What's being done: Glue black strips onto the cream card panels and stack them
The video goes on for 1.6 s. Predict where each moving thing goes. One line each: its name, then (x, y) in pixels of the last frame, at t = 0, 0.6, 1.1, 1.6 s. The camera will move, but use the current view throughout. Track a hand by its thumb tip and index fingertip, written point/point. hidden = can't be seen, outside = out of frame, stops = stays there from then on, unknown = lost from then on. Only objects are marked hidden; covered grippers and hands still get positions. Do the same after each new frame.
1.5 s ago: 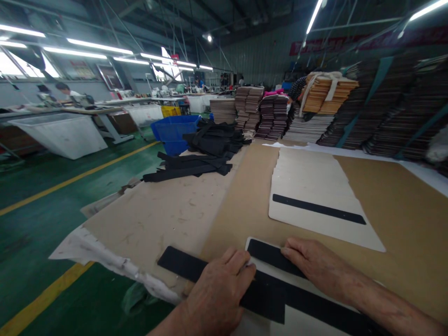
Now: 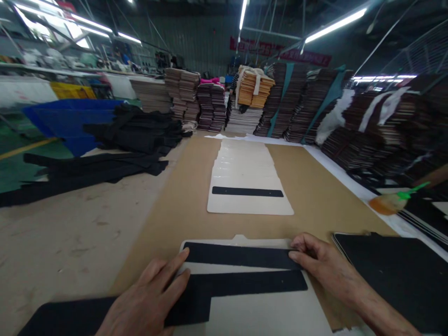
bunch of black strips: (126, 313) (123, 313) (120, 312) (134, 302)
right hand: (292, 252)/(296, 256) (289, 242)/(292, 246) (291, 244)/(284, 249) (283, 265)/(249, 244)

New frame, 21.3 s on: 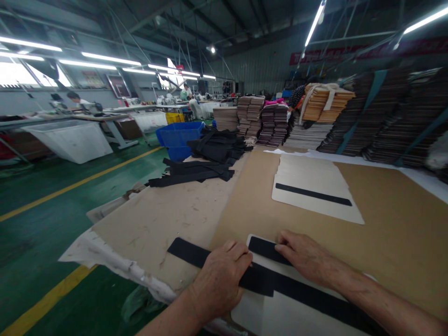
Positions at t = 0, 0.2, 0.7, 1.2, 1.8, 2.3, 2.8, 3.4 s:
bunch of black strips: (219, 266) (219, 265) (220, 265) (217, 263) (209, 256) (208, 257) (209, 258) (216, 257)
left hand: (240, 279)/(256, 261) (241, 280)/(255, 262) (239, 284)/(253, 263) (235, 279)/(254, 263) (233, 272)/(252, 258) (230, 272)/(250, 257) (235, 268)/(255, 249) (248, 266)/(267, 246)
right hand: (279, 245)/(282, 252) (278, 245)/(280, 251) (278, 245)/(280, 251) (312, 259)/(311, 254) (371, 283)/(381, 288) (366, 276)/(376, 280) (373, 282)/(361, 282) (369, 297)/(320, 259)

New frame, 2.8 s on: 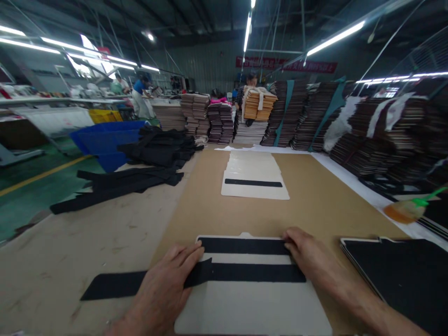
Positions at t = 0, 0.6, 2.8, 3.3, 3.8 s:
cream card panel with black stripe: (254, 185) (254, 185) (256, 184) (255, 273) (258, 287)
bunch of black strips: (147, 283) (156, 278) (198, 204) outside outside
black strip: (245, 246) (243, 245) (394, 252) stops
left hand: (182, 280)/(204, 252) (196, 273)/(215, 245) (229, 197)/(226, 193) outside/(193, 295) outside
right hand: (293, 245)/(287, 247) (290, 257)/(260, 240) (275, 199)/(277, 195) outside/(298, 294) outside/(261, 324)

